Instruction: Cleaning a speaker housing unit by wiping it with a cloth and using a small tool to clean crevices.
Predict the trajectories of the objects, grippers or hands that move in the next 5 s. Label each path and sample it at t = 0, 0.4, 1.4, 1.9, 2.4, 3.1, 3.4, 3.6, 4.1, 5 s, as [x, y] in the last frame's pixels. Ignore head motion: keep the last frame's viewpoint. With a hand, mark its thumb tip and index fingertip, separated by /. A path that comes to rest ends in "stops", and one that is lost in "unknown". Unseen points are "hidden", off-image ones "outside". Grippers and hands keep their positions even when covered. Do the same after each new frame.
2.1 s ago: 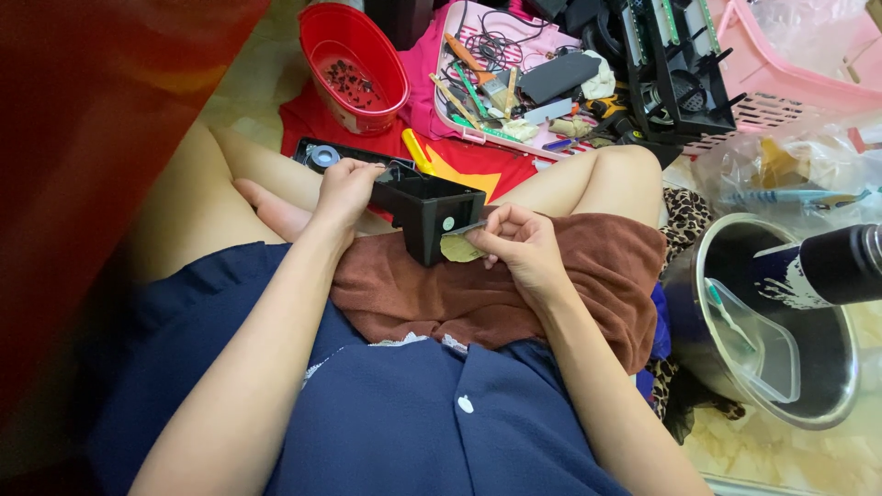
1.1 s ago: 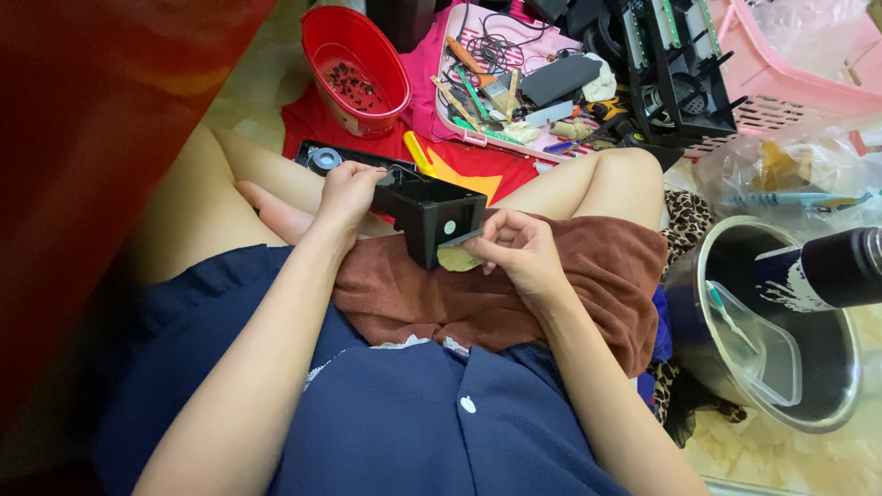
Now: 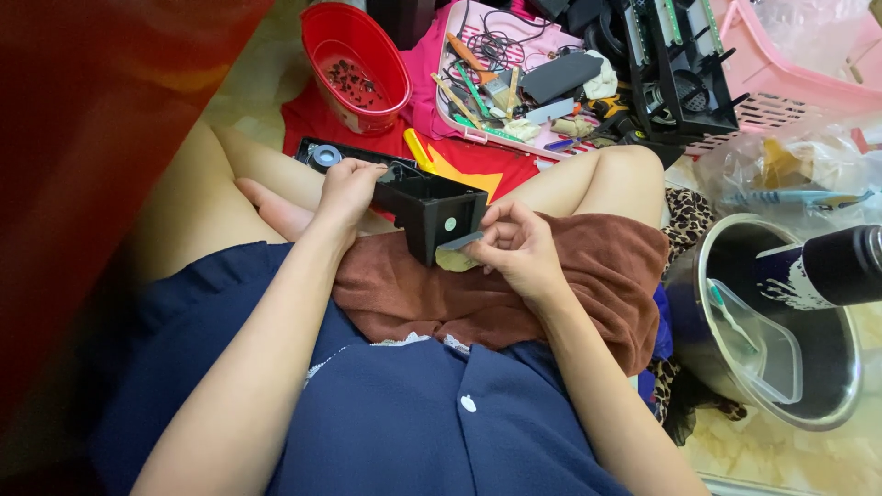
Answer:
right hand: [467, 249]/[484, 221] [469, 239]/[490, 217] [461, 250]/[477, 235] stops

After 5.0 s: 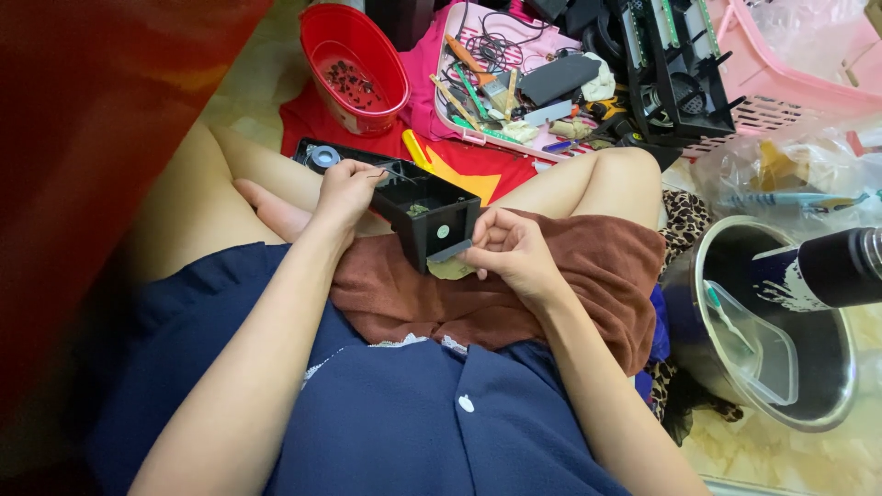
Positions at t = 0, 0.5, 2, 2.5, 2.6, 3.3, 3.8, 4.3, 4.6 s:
small grey scraper tool with yellowish pad: [449, 259] [455, 249] [453, 251] [453, 249] [453, 249] [465, 233] stops
right hand: [459, 259]/[473, 239] [461, 249]/[476, 234] [459, 251]/[474, 237] [459, 250]/[473, 237] [459, 249]/[474, 237] [471, 236]/[489, 218] [469, 233]/[487, 219] [470, 235]/[485, 221] [472, 228]/[488, 217]

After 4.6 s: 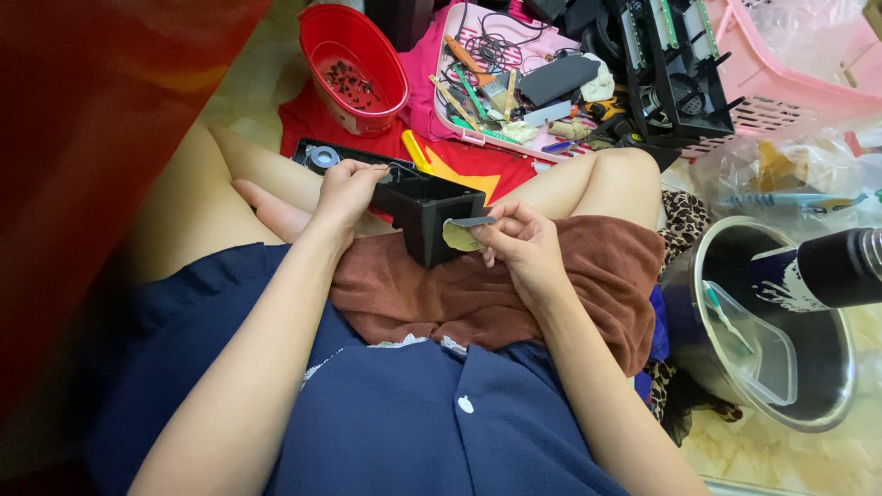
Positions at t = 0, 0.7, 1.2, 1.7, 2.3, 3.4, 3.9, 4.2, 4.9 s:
small grey scraper tool with yellowish pad: [467, 230] [479, 220] [470, 224] [438, 254] [433, 254] [477, 208] [395, 265] [475, 201] [437, 226]
left hand: [388, 165]/[381, 171] [418, 160]/[403, 168] [425, 162]/[403, 169] [399, 164]/[384, 175] [402, 170]/[391, 179] [388, 135]/[405, 167] [402, 138]/[417, 170] [403, 144]/[417, 171] [403, 146]/[417, 172]
right hand: [472, 227]/[488, 216] [491, 209]/[505, 207] [475, 222]/[493, 214] [445, 255]/[452, 240] [459, 239]/[451, 224] [490, 217]/[486, 210] [433, 267]/[400, 251] [487, 234]/[479, 208] [453, 245]/[456, 253]

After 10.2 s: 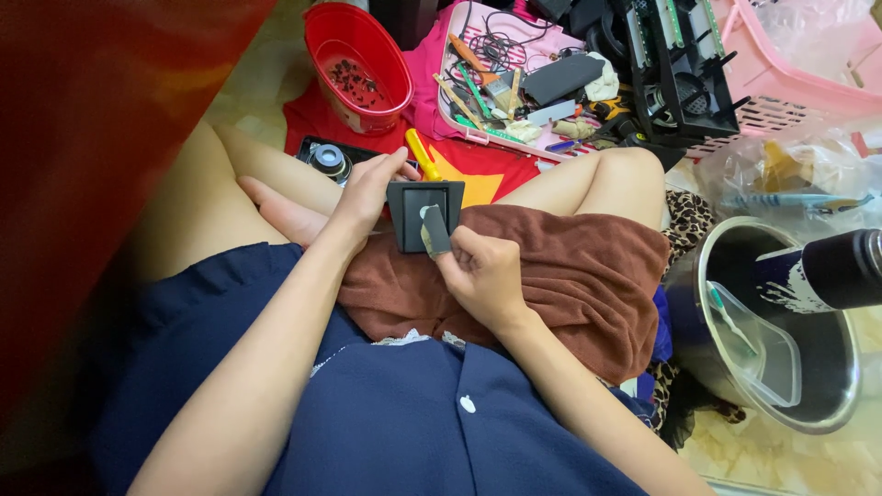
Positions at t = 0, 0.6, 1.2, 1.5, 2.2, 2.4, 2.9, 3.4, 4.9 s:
left hand: [400, 150]/[414, 175] [400, 152]/[415, 176] [402, 151]/[415, 176] [400, 151]/[415, 178] [400, 151]/[415, 176] [399, 151]/[414, 176] [401, 151]/[416, 176] [401, 151]/[416, 177] [416, 158]/[422, 178]

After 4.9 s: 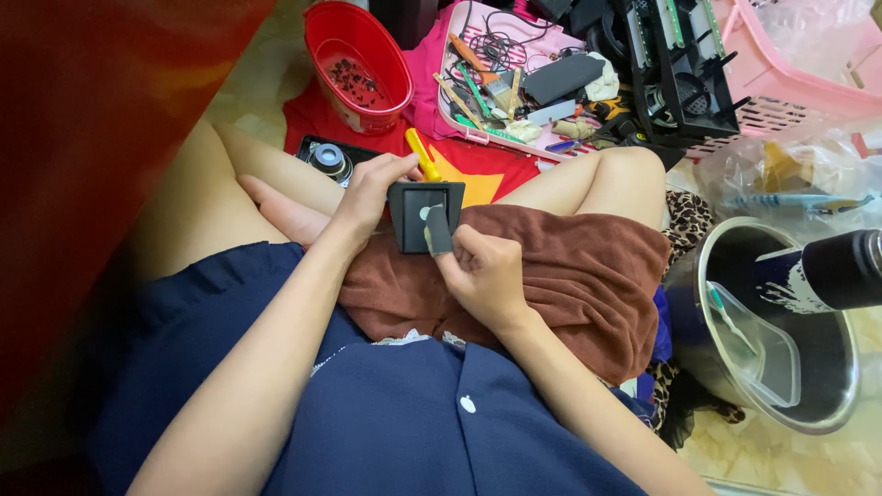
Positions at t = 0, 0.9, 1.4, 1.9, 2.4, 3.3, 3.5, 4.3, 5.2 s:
black speaker housing: [423, 216] [424, 215] [424, 207] [424, 205] [427, 201] [433, 199] [414, 221] [425, 172] [392, 146]
small grey scraper tool with yellowish pad: [437, 230] [434, 234] [459, 208] [465, 192] [470, 178] stops
brown cloth: [514, 289] [514, 289] [514, 289] [514, 289] [514, 289] [527, 259] [445, 235] [432, 261] [403, 271]
left hand: [418, 157]/[424, 177] [418, 156]/[422, 176] [418, 160]/[404, 173] [415, 157]/[404, 172] [420, 159]/[404, 179] [424, 156]/[415, 191] [417, 157]/[418, 189] [392, 142]/[403, 157] [364, 118]/[397, 161]
right hand: [447, 250]/[459, 266] [444, 256]/[455, 267] [472, 229]/[478, 251] [475, 169]/[488, 169] [484, 155]/[501, 157] [653, 140]/[650, 168] [431, 158]/[447, 120] [480, 133]/[478, 172] [355, 236]/[404, 229]

